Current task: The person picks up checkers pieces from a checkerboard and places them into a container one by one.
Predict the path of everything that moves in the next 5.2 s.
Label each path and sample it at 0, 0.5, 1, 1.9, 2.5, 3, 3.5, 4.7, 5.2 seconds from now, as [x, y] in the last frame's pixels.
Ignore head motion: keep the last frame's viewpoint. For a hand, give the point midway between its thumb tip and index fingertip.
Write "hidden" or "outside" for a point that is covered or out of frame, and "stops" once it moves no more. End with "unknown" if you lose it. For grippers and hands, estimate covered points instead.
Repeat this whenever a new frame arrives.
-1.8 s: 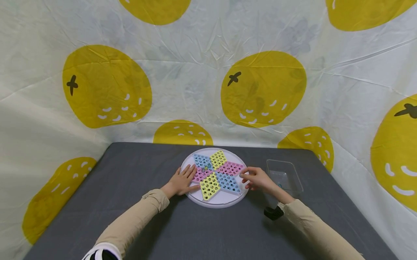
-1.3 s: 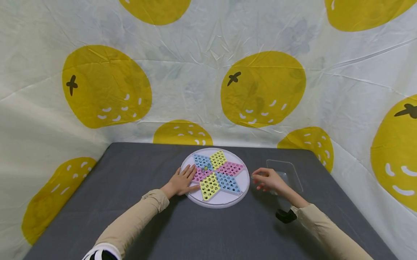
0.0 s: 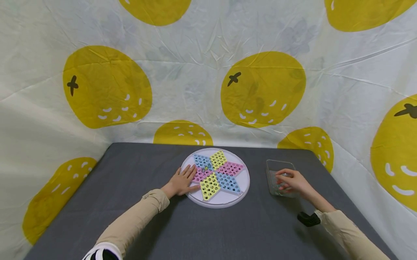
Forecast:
glass marble checkers piece: [276, 175] [281, 173] [283, 171] [284, 170] hidden hidden hidden hidden hidden
right hand: [281, 176] [287, 175] [288, 172] [289, 170] [285, 170] [279, 170] [272, 168] [239, 165] [225, 165]

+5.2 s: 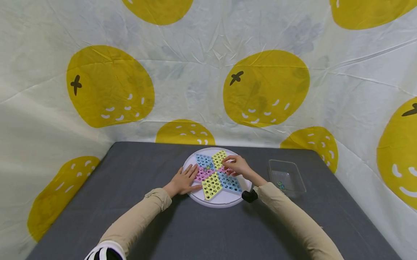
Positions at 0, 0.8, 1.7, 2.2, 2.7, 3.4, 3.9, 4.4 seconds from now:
glass marble checkers piece: [211, 166] [211, 166] [211, 166] [212, 166] [212, 166] [218, 167] [223, 169] [233, 172]
right hand: [227, 164] [217, 164] [214, 166] [215, 166] [215, 167] [222, 169] [227, 171] [238, 174]

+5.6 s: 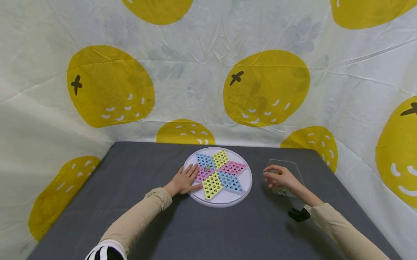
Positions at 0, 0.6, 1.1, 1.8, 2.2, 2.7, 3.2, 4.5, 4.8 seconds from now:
glass marble checkers piece: [264, 172] [279, 171] [284, 170] [289, 170] hidden hidden hidden hidden hidden
right hand: [269, 174] [286, 172] [290, 171] [295, 171] [294, 170] [285, 168] [269, 169] [235, 172] [228, 171]

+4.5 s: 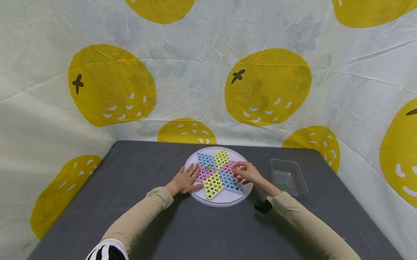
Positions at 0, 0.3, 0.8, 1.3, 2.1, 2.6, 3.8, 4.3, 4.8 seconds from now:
yellow glass marble checkers piece: [210, 167] [210, 167] [210, 167] [210, 167] [210, 166] [209, 166] [214, 166] [219, 166] [225, 167]
right hand: [236, 171] [229, 171] [219, 168] [215, 166] [213, 167] [213, 168] [217, 169] [222, 168] [229, 170]

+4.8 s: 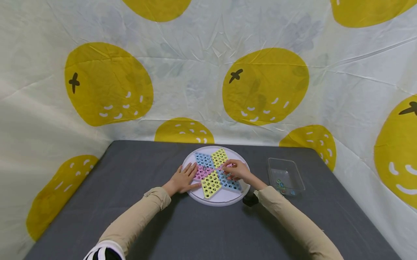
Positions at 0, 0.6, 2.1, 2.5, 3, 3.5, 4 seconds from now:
yellow glass marble checkers piece: [223, 167] [234, 168] [264, 170] [275, 168] [286, 167] [291, 167] [291, 168]
right hand: [227, 169] [239, 170] [270, 172] [282, 169] [293, 168] [298, 167] [298, 168]

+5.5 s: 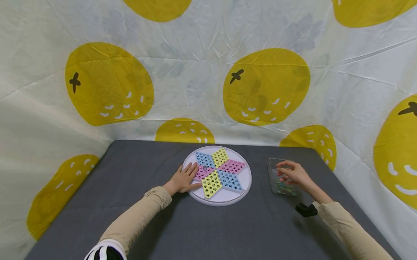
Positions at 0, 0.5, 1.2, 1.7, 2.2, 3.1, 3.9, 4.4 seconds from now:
right hand: [282, 168] [268, 169] [243, 172] [225, 174] [216, 168] [209, 168] [209, 169] [212, 171]

